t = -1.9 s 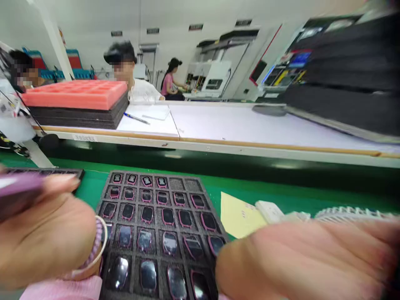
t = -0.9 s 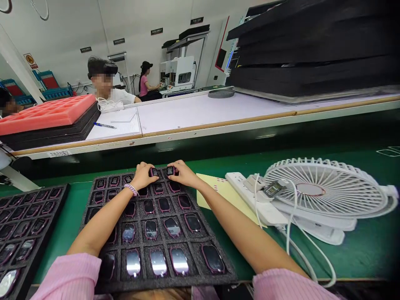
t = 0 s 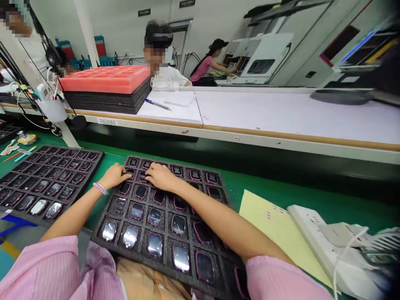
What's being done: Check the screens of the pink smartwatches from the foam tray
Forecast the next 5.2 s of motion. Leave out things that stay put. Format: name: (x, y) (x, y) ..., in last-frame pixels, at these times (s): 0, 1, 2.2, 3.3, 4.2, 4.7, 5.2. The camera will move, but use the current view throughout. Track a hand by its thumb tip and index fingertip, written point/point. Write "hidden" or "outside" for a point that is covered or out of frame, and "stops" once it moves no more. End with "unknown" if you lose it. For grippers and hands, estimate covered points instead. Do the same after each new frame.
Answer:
pink smartwatch: (129, 174) (163, 129) (158, 133) (159, 137) (156, 136) stops
pink smartwatch: (143, 177) (190, 132) (184, 135) (186, 143) (184, 143) (184, 142) (180, 142)
left hand: (129, 175)/(125, 174) (175, 136)/(168, 126) (165, 139)/(164, 122) stops
right hand: (148, 179)/(146, 176) (194, 133)/(186, 122) (188, 138)/(183, 126) (190, 144)/(183, 128) (188, 144)/(181, 130) (188, 143)/(181, 128) (184, 143)/(179, 129)

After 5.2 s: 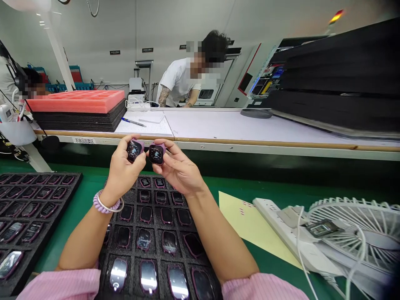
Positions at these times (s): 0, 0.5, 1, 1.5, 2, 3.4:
pink smartwatch: (134, 149) (142, 148) (145, 150) (147, 151) stops
pink smartwatch: (156, 153) (162, 151) (163, 150) stops
left hand: (145, 154)/(141, 137) (144, 148)/(140, 133) (145, 152)/(144, 138) (149, 155)/(146, 141) (151, 154)/(144, 142) (150, 153)/(148, 142)

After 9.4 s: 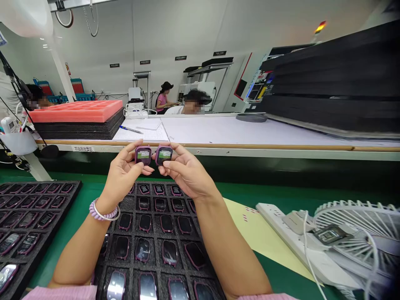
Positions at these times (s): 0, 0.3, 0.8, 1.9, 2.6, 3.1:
pink smartwatch: (143, 156) (146, 158) (147, 158) (144, 102) (145, 129) (143, 163)
pink smartwatch: (164, 156) (165, 157) (165, 157) (173, 99) (169, 130) (159, 167)
left hand: (146, 163)/(143, 141) (147, 161)/(146, 143) (146, 162)/(146, 143) (159, 114)/(146, 78) (161, 142)/(147, 111) (154, 170)/(145, 151)
right hand: (161, 164)/(160, 146) (159, 159)/(160, 147) (159, 164)/(159, 147) (171, 113)/(167, 82) (169, 146)/(162, 114) (158, 172)/(155, 154)

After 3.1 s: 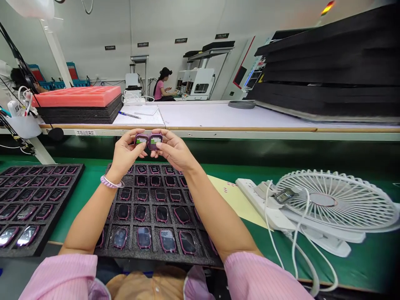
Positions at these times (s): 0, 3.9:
pink smartwatch: (142, 142) (113, 179)
pink smartwatch: (155, 142) (127, 180)
right hand: (154, 145)/(152, 133) (127, 187)/(127, 176)

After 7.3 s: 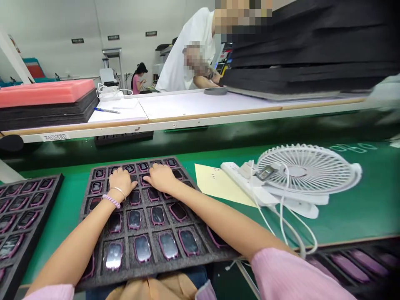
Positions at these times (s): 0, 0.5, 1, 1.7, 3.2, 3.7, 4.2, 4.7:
left hand: (135, 184)/(129, 179) (142, 174)/(134, 172) (139, 177)/(135, 169) (135, 178)/(132, 167) (138, 178)/(135, 169) stops
right hand: (144, 178)/(149, 177) (141, 174)/(142, 176) (144, 176)/(141, 169) (148, 178)/(140, 168) (151, 180)/(141, 171) stops

